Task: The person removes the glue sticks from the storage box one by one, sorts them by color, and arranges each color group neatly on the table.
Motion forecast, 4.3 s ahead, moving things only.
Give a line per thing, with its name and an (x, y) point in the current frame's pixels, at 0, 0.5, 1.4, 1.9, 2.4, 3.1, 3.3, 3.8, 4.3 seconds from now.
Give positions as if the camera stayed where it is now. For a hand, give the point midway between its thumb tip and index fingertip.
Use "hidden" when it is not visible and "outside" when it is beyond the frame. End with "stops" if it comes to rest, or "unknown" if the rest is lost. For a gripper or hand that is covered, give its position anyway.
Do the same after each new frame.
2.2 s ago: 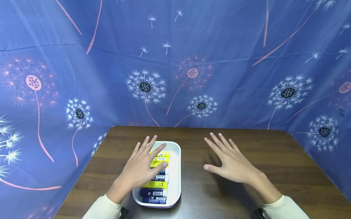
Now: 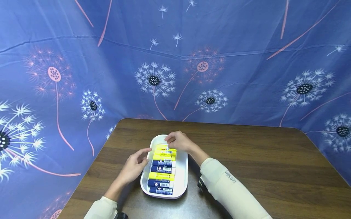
yellow glue stick: (163, 147) (164, 146) (169, 139) (198, 132) (203, 143) stops
right hand: (169, 145) (170, 148) (172, 138) (202, 130) (208, 142) (205, 143) (205, 143) (207, 143) (197, 129)

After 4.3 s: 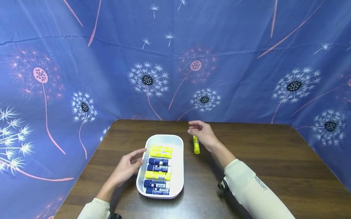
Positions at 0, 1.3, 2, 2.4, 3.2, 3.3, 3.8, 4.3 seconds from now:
yellow glue stick: (162, 149) (162, 149) (160, 149) (162, 145) (186, 127) (190, 127) (208, 133) (212, 141)
right hand: (192, 128) (163, 148) (162, 150) (163, 145) (189, 124) (193, 124) (211, 129) (215, 139)

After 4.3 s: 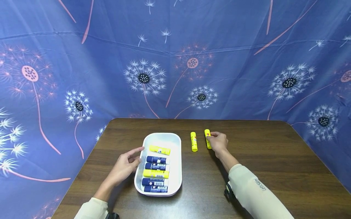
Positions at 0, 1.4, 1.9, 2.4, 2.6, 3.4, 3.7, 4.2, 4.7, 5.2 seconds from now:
yellow glue stick: (160, 150) (160, 150) (160, 150) (160, 150) (160, 150) (160, 150) (159, 150) (159, 150) (158, 148) (158, 143)
right hand: (212, 136) (212, 135) (200, 121) (174, 133) (169, 137) (157, 149) (158, 151) (158, 151) (158, 148) (159, 142)

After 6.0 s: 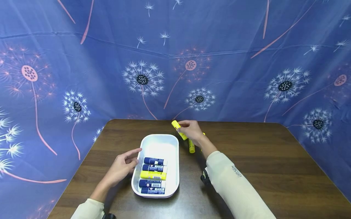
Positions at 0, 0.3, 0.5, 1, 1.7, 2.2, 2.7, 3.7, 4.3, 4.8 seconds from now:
yellow glue stick: (180, 130) (192, 128) (200, 127) (212, 134) (214, 142) (214, 142) (214, 142) (211, 141) stops
right hand: (180, 127) (194, 124) (202, 123) (216, 130) (218, 138) (218, 139) (218, 138) (197, 120) (170, 131) (159, 144)

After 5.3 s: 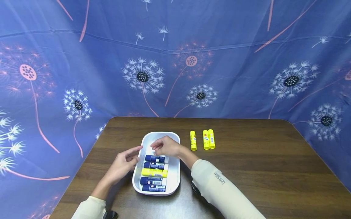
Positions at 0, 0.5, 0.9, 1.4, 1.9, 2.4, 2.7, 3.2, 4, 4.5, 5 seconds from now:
dark blue glue stick: (156, 159) (156, 159) (155, 159) (155, 158) (158, 150) (169, 142) (176, 141) (186, 147) (193, 166) (194, 170) (193, 170)
right hand: (155, 153) (155, 160) (155, 161) (154, 159) (158, 149) (168, 140) (177, 137) (189, 143) (198, 162) (198, 165) (198, 166)

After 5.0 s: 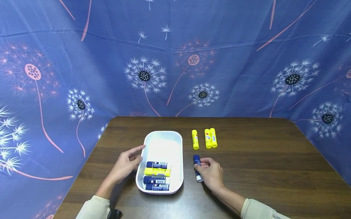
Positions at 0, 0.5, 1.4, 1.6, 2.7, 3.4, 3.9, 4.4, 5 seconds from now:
right hand: (201, 165) (201, 165) (197, 141) (185, 140) (154, 157) (155, 167) (156, 169) (156, 167) (155, 158)

